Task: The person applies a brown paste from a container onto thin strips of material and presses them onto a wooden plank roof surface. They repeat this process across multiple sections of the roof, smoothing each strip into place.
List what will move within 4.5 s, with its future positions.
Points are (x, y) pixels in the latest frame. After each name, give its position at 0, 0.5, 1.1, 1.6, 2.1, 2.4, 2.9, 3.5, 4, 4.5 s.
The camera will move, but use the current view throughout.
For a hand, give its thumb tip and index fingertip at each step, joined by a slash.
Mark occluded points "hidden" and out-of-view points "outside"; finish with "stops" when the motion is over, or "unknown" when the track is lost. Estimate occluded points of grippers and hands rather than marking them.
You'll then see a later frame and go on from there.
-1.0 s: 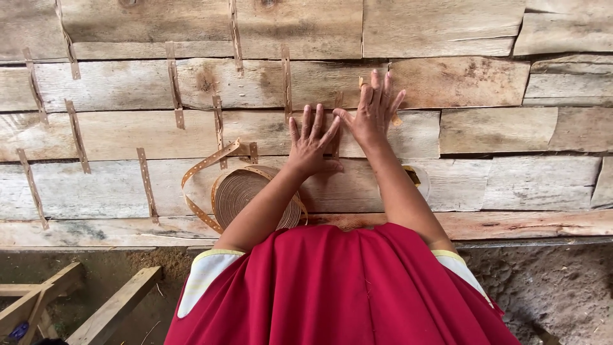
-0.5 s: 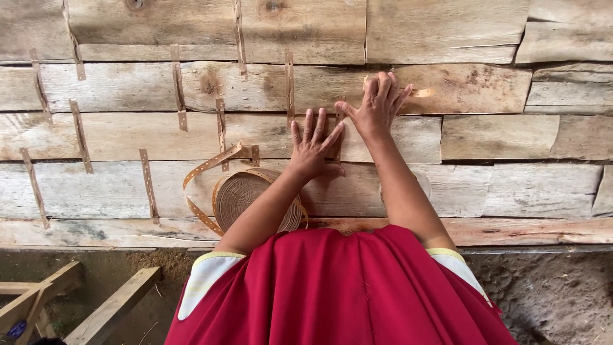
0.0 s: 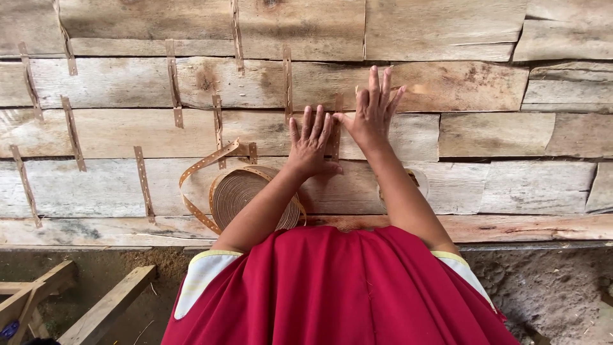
short perforated brown tape strip: (396, 93) (389, 111) (401, 138) (401, 129) (384, 161) (358, 144) (372, 124) (420, 162) (418, 191) (418, 188)
left hand: (340, 175)/(331, 116) (339, 174)/(332, 116) (342, 171)/(335, 116) (329, 145)/(338, 119) (327, 135)/(331, 113) (375, 109)/(379, 81) (376, 104)/(382, 76) (385, 178)/(391, 176) (389, 205)/(391, 213) (386, 198)/(388, 208)
right hand: (333, 113)/(358, 97) (337, 136)/(354, 102) (344, 157)/(351, 131) (339, 140)/(354, 120) (337, 174)/(339, 161) (355, 156)/(359, 151) (366, 136)/(366, 131) (427, 167)/(440, 151) (458, 182)/(456, 174) (397, 221)/(391, 196)

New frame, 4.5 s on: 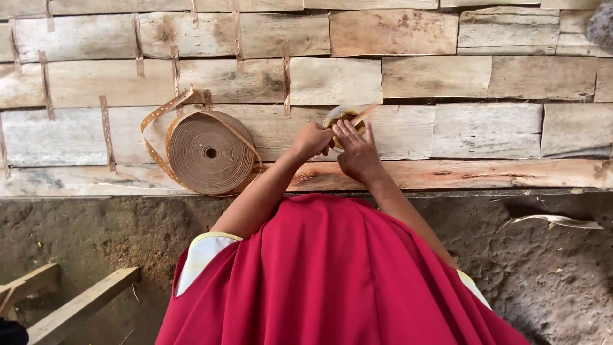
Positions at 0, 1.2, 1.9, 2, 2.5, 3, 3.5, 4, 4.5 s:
short perforated brown tape strip: (358, 119) (361, 98) (339, 55) (335, 41) (327, 23) (324, 22) (324, 29) (324, 25) (326, 31)
left hand: (331, 134)/(335, 145) (347, 145)/(356, 127) (320, 37)/(332, 37) (325, 15)/(326, 14) outside outside outside (321, 5)/outside (328, 25)/outside
right hand: (343, 155)/(332, 126) (357, 106)/(350, 111) (334, 72)/(334, 81) (331, 63)/(332, 73) (323, 52)/(323, 56) (327, 50)/(324, 53) (325, 52)/(324, 61) (324, 51)/(322, 59) (326, 51)/(328, 61)

